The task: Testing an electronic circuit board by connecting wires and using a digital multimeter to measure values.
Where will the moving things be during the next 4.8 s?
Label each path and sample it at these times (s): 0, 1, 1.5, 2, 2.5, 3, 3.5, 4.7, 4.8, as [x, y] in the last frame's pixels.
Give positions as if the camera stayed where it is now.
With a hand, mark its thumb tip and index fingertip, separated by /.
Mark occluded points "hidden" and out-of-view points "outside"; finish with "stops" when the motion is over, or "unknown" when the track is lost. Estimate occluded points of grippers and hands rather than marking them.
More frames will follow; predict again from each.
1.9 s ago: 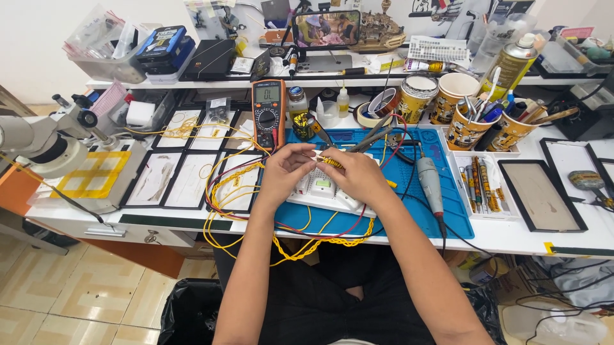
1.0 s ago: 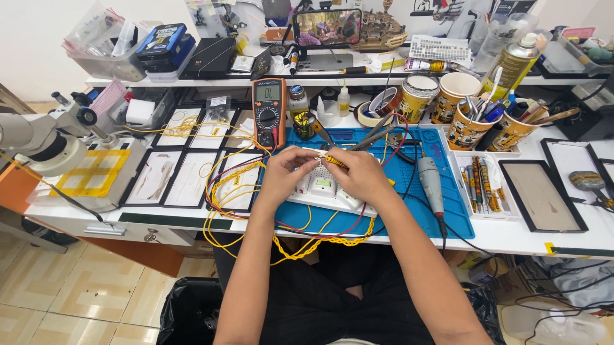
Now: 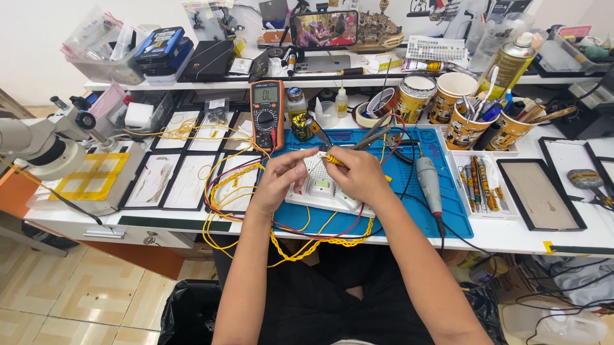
yellow coiled wire: [335, 160] [330, 161] [326, 164] [328, 163] [319, 159] [318, 145] stops
thin wooden stick: [321, 154] [309, 153] [311, 159] [310, 158] [302, 154] [311, 145] [311, 143] [318, 143] [319, 144]
left hand: [304, 168]/[317, 152] [292, 148]/[295, 144] [313, 162]/[312, 153] [300, 149]/[301, 152] [311, 158]/[305, 133] [282, 143]/[275, 143] [278, 139]/[281, 139] [262, 138]/[287, 136] [263, 139]/[286, 138]
right hand: [326, 163]/[328, 163] [324, 166]/[320, 160] [320, 167]/[316, 154] [320, 167]/[315, 153] [323, 167]/[310, 149] [349, 136]/[341, 132] [347, 139]/[341, 135] [353, 133]/[344, 134] [350, 136]/[342, 136]

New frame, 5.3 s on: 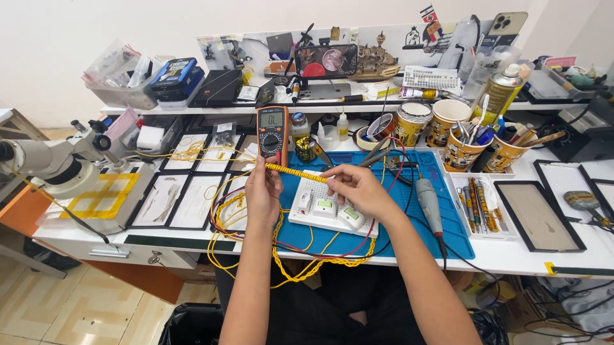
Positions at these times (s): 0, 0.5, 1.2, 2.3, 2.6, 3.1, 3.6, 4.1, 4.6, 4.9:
yellow coiled wire: [298, 173] [315, 181] [319, 177] [338, 188] [335, 189] [335, 188] [336, 187] [336, 186] [324, 181] [313, 173]
thin wooden stick: [307, 176] [317, 182] [322, 178] [326, 183] [325, 184] [322, 183] [324, 182] [322, 182] [326, 182] [317, 174]
left hand: [259, 158]/[276, 158] [293, 162]/[300, 162] [290, 161]/[297, 167] [318, 183]/[315, 183] [317, 182]/[314, 184] [315, 179]/[313, 184] [316, 181]/[318, 180] [314, 179]/[312, 182] [298, 171]/[298, 171] [274, 162]/[279, 164]

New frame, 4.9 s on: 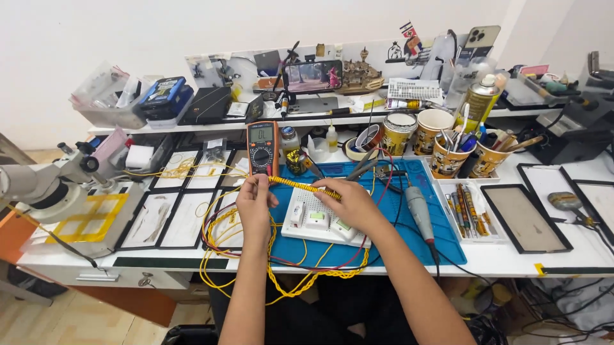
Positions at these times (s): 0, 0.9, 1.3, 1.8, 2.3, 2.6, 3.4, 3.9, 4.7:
yellow coiled wire: [302, 186] [294, 186] [281, 190] [271, 184] [267, 185] [277, 190] [271, 186] [280, 190] [292, 181]
thin wooden stick: [306, 187] [304, 187] [305, 186] [317, 178] [323, 173] [320, 182] [326, 172] [322, 181] [318, 184]
left hand: [263, 176]/[268, 178] [278, 176]/[274, 177] [293, 188]/[293, 185] [280, 180]/[282, 178] [276, 178]/[278, 177] [291, 185]/[292, 182] [283, 180]/[285, 177] [294, 186]/[295, 181] [246, 175]/[258, 173]
right hand: [319, 194]/[312, 186] [320, 189]/[314, 184] [322, 184]/[315, 183] [335, 167]/[326, 174] [352, 158]/[340, 168] [333, 169]/[325, 187] [355, 156]/[343, 174] [333, 169]/[328, 190] [333, 174]/[324, 183]

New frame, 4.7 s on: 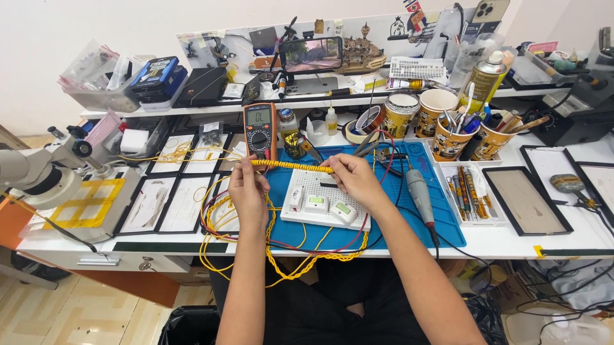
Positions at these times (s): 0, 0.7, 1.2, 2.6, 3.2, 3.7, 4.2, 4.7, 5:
yellow coiled wire: [291, 166] [296, 167] [302, 179] [291, 163] [295, 172] [312, 181] [298, 181] [287, 173] [276, 168]
thin wooden stick: [318, 169] [318, 169] [321, 178] [338, 150] [353, 149] [362, 142] [521, 99] hidden hidden
left hand: [243, 160]/[256, 158] [266, 161]/[272, 159] [296, 172]/[299, 168] [278, 166]/[277, 163] [291, 173]/[288, 170] [312, 187]/[308, 178] [300, 180]/[293, 166] [289, 172]/[286, 159] [277, 168]/[275, 155]
right hand: [332, 158]/[323, 168] [328, 158]/[329, 168] [333, 153]/[327, 171] [364, 142]/[358, 144] [384, 137]/[377, 133] [361, 143]/[358, 139] [539, 92]/[539, 89] [466, 114]/[477, 92] [297, 191]/[293, 157]

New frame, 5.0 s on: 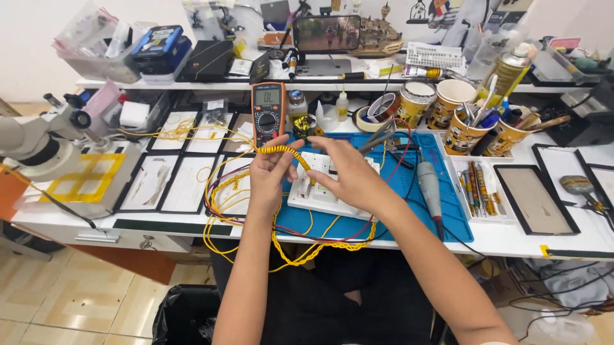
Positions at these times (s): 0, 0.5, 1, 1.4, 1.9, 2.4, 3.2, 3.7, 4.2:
yellow coiled wire: [290, 150] [301, 147] [351, 135] [353, 139] [311, 150] [192, 150] [197, 175] stops
left hand: [291, 151]/[289, 137] [292, 146]/[288, 135] [279, 131]/[286, 129] [342, 164]/[338, 150] [306, 163]/[297, 156] [189, 165]/[180, 166] unknown
right hand: [311, 175]/[308, 141] [339, 146]/[323, 142] [372, 119]/[361, 120] [378, 119]/[364, 117] [377, 116]/[361, 107] [350, 131]/[336, 129] [332, 149]/[322, 149] [336, 146]/[326, 142] [343, 138]/[333, 139]

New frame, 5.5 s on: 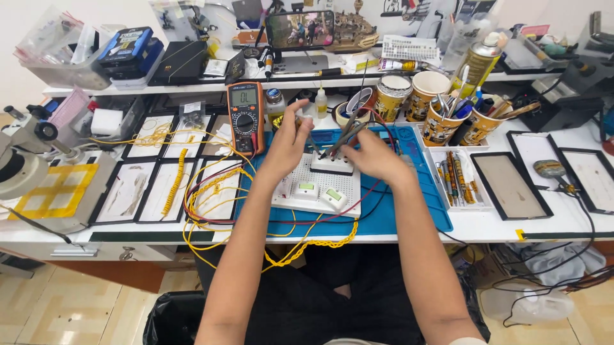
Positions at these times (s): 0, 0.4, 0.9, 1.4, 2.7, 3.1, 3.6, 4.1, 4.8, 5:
tweezer probe with red lead: [344, 134] [345, 136] [345, 136] [326, 129] [334, 128] [336, 126] [331, 125] [344, 126] stops
tweezer probe with black lead: [349, 138] [350, 140] [350, 140] [330, 134] [303, 134] [304, 126] [311, 137] [322, 138] [355, 129] [355, 129]
metal probe with orange band: [306, 133] [304, 132] [303, 134] [305, 138] [302, 141] [302, 141] [307, 147] [309, 140] [311, 130] [311, 130]
left hand: [307, 117]/[305, 100] [313, 130]/[318, 121] [315, 135]/[319, 127] [324, 147]/[320, 125] [317, 146]/[315, 121] [316, 147]/[295, 102] [326, 146]/[313, 107] [333, 147]/[315, 93] [321, 155]/[323, 137] [300, 125]/[277, 97]
right hand: [341, 146]/[343, 136] [341, 158]/[343, 155] [393, 134]/[374, 137] [330, 136]/[335, 117] [330, 136]/[331, 132] [331, 136]/[334, 131] [332, 139]/[334, 130] [363, 124]/[357, 109] [358, 147]/[358, 153] [344, 153]/[340, 148]

